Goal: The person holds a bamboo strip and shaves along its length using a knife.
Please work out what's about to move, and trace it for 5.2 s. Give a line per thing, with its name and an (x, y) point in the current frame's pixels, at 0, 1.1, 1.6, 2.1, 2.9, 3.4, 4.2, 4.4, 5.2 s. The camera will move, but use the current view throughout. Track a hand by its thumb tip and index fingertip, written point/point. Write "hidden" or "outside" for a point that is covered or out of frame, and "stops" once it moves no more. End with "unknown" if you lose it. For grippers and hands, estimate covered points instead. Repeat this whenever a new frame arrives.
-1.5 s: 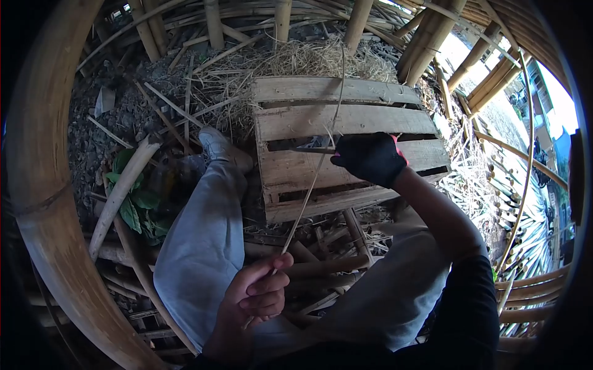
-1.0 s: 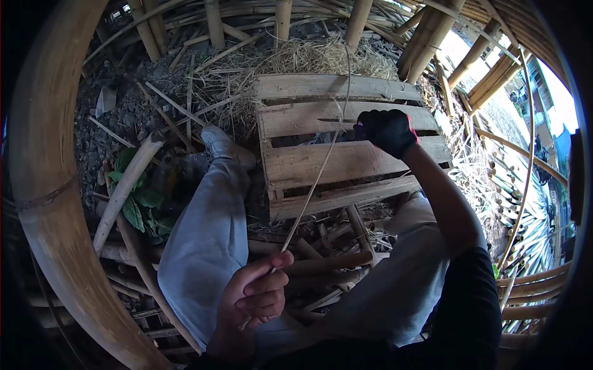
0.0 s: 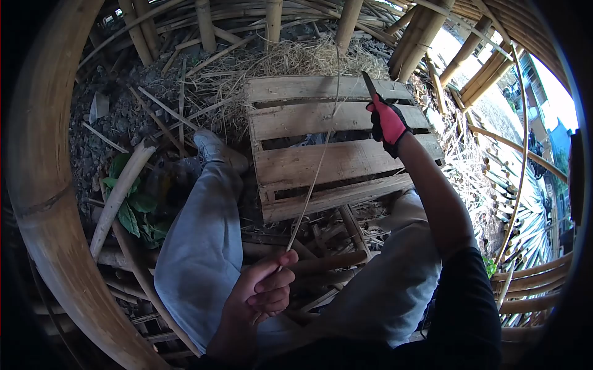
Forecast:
thin bamboo strip: (322, 161) (339, 165) (356, 162) (332, 166) (324, 156) (319, 168) (316, 159) (313, 150) (311, 148)
knife with pink handle: (373, 93) (356, 94) (410, 78) (446, 94) (306, 169) (306, 170) (305, 170) (303, 171) (300, 170)
left hand: (282, 256)/(284, 261) (297, 257)/(301, 264) (301, 264)/(302, 277) (281, 261)/(283, 273) (331, 234)/(338, 248) (408, 257)/(409, 329) (322, 111)/(319, 99) (319, 112)/(314, 108) (293, 78)/(288, 83)
right hand: (370, 99)/(364, 113) (348, 107)/(353, 111) (398, 82)/(399, 92) (435, 94)/(434, 100) (315, 161)/(327, 153) (319, 161)/(325, 152) (315, 165)/(323, 159) stops

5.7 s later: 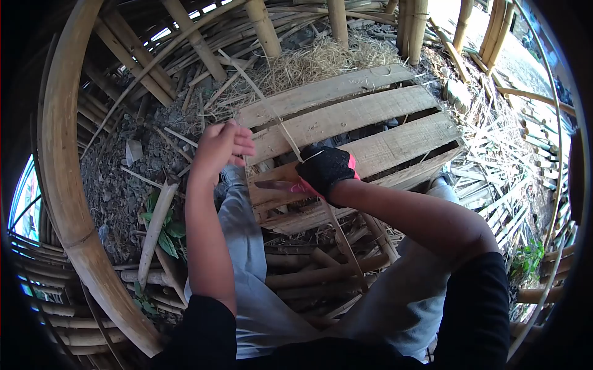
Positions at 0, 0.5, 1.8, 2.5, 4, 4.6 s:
thin bamboo strip: (302, 163) (290, 157) (269, 164) (268, 168) (271, 174) (283, 173)
knife with pink handle: (289, 187) (278, 186) (287, 174) (272, 202) (283, 199) (279, 213)
left hand: (234, 118)/(247, 137) (324, 252)/(344, 250) (269, 249)/(285, 249) (258, 256)/(270, 262) (252, 259)/(247, 263) (265, 256)/(264, 267)
right hand: (302, 171)/(309, 168) (286, 173)/(306, 160) (302, 190)/(311, 177) (288, 212)/(285, 197) (296, 208)/(304, 197) (285, 221)/(300, 212)

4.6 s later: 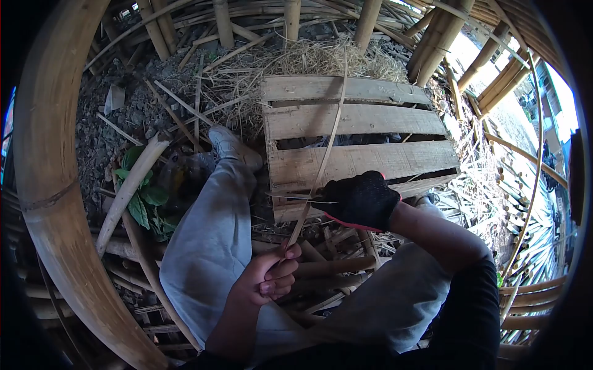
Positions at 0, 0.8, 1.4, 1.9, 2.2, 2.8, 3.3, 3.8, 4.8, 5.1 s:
knife with pink handle: (310, 198) (298, 239) (311, 206) (299, 232) (315, 188) (321, 186) (304, 229) (320, 181) (319, 187) (324, 178)
left hand: (284, 243)/(286, 256) (286, 243)/(290, 259) (287, 244)/(293, 264) (288, 243)/(295, 264) (280, 243)/(289, 262) (289, 248)/(294, 266) (283, 249)/(287, 264) (285, 248)/(291, 267) (287, 248)/(293, 268) (289, 250)/(294, 271)
right hand: (321, 208)/(330, 200) (316, 244)/(321, 233) (323, 221)/(330, 212) (320, 235)/(326, 222) (322, 206)/(336, 199) (326, 200)/(341, 193) (322, 220)/(330, 210) (328, 194)/(348, 191) (328, 199)/(346, 191) (333, 189)/(352, 183)

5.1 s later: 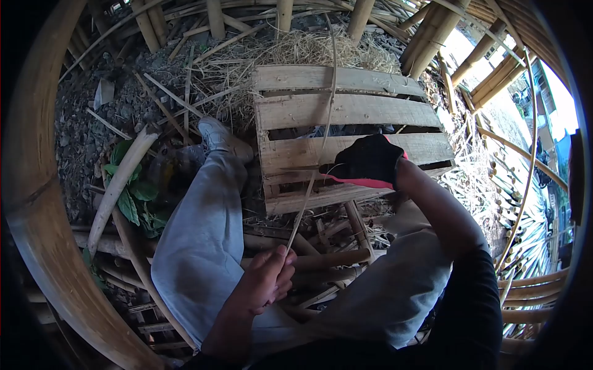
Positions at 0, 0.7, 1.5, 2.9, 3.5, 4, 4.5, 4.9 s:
thin bamboo strip: (321, 153) (324, 155) (327, 151) (338, 148) (331, 150) (321, 146) (320, 146) (324, 154)
knife with pink handle: (318, 169) (326, 151) (318, 183) (338, 150) (339, 154) (313, 198) (298, 220) (296, 226)
left hand: (283, 245)/(288, 266) (283, 249)/(288, 272) (283, 251)/(287, 273) (284, 253)/(290, 273) (280, 248)/(286, 273) (277, 236)/(293, 252) (287, 235)/(305, 248) (286, 246)/(290, 256)
right hand: (328, 181)/(347, 175) (336, 163)/(355, 160) (328, 186)/(349, 177) (350, 149)/(371, 141) (353, 163)/(364, 155) (326, 214)/(322, 197) (315, 236)/(318, 215) (315, 238)/(319, 225)

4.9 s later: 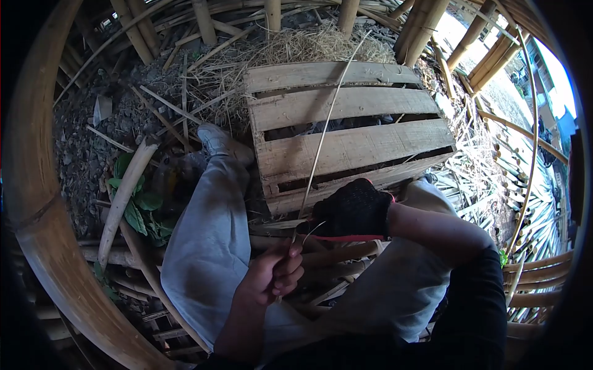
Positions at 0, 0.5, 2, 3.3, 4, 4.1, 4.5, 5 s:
thin bamboo strip: (319, 150) (309, 146) (297, 154) (306, 154) (304, 150) (304, 150) (305, 152) (303, 148)
knife with pink handle: (296, 224) (299, 221) (295, 205) (298, 215) (290, 213) (289, 213) (293, 215) (292, 228)
left hand: (288, 244)/(292, 255) (284, 236)/(290, 253) (278, 240)/(282, 257) (284, 246)/(283, 260) (280, 240)/(281, 259) (279, 240)/(280, 259) (282, 242)/(287, 261) (282, 241)/(287, 262)
right hand: (316, 234)/(320, 221) (319, 233)/(328, 218) (312, 218)/(328, 207) (308, 225)/(328, 212) (313, 231)/(309, 219) (308, 229)/(308, 219) (308, 229)/(326, 219) (311, 221)/(323, 208)

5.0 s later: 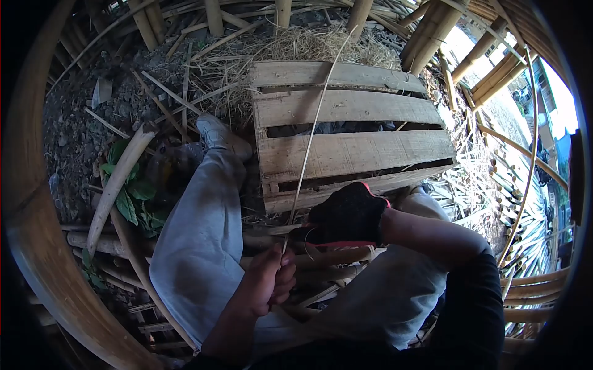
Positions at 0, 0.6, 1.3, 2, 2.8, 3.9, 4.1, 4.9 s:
thin bamboo strip: (309, 148) (316, 155) (311, 155) (314, 152) (300, 151) (288, 152) (288, 152) (317, 156)
knife with pink handle: (290, 229) (294, 221) (296, 217) (296, 227) (289, 221) (284, 220) (285, 211) (288, 234)
left hand: (280, 243)/(284, 264) (284, 248)/(285, 267) (281, 246)/(283, 267) (280, 248)/(283, 269) (279, 242)/(292, 256) (292, 240)/(293, 248) (280, 240)/(290, 250) (289, 245)/(297, 260)
right hand: (311, 224)/(323, 211) (309, 229)/(330, 220) (314, 232)/(327, 218) (316, 227)/(327, 208) (315, 242)/(310, 232) (309, 238)/(289, 227) (310, 225)/(293, 210) (307, 233)/(311, 216)

